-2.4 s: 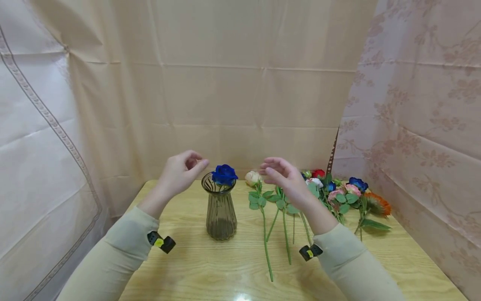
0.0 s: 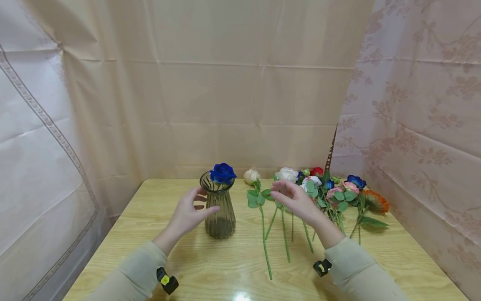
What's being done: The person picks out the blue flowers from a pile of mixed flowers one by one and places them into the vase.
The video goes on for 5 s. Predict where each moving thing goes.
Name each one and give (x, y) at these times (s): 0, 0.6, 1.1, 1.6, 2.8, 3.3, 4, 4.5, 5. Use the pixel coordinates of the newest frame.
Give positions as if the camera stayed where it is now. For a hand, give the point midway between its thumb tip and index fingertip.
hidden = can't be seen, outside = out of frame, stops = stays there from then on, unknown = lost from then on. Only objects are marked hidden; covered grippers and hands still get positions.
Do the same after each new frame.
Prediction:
right hand: (273, 189) (283, 186) (293, 178) (301, 173) (312, 176) (314, 186) (317, 203) (319, 215) (323, 228)

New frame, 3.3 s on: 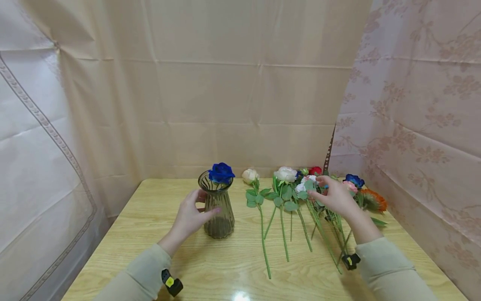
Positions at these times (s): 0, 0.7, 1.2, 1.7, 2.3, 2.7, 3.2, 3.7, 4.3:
pinkish-white flower sprig with green bud: (310, 199) (310, 199) (310, 199) (310, 199) (310, 199) (310, 199) (310, 196) (313, 190) (315, 179)
right hand: (312, 185) (316, 202) (318, 214) (321, 227) (322, 232) (323, 231) (324, 226) (323, 219) (322, 209)

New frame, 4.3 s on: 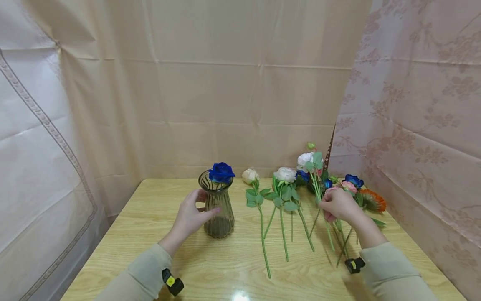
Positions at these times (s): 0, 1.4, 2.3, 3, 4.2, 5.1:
pinkish-white flower sprig with green bud: (315, 178) (275, 179) (259, 193) (253, 202) stops
right hand: (322, 208) (282, 208) (265, 221) (261, 226) (282, 190) (299, 186)

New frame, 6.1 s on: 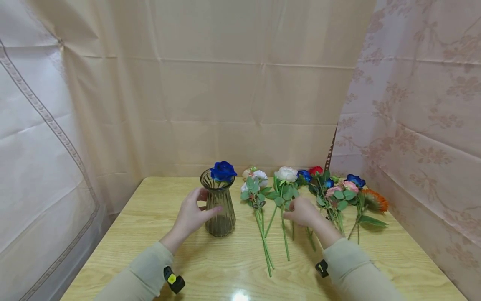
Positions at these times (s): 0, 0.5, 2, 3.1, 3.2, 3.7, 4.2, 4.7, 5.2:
white rose with leafy stem: (283, 204) (283, 204) (281, 190) (263, 198) stops
right hand: (287, 216) (283, 227) (283, 213) (267, 223) (267, 224) (267, 225) (268, 213) (270, 199) (280, 184)

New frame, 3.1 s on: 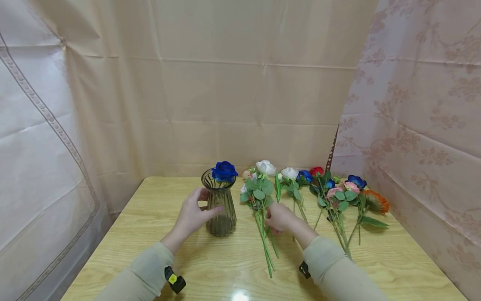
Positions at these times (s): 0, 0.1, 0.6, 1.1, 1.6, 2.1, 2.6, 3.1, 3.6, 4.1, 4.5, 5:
right hand: (268, 224) (268, 225) (268, 225) (269, 213) (271, 200) (281, 184) (295, 177) (305, 183) (304, 197) (304, 210) (306, 220) (305, 217)

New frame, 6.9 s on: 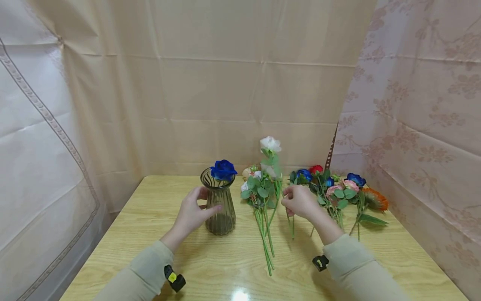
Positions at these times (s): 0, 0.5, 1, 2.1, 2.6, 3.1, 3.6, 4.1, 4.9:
white rose with leafy stem: (279, 177) (267, 184) (262, 193) (258, 202) stops
right hand: (284, 198) (272, 203) (266, 210) (262, 217) (260, 207) (263, 197) (272, 182) (283, 173) (293, 181)

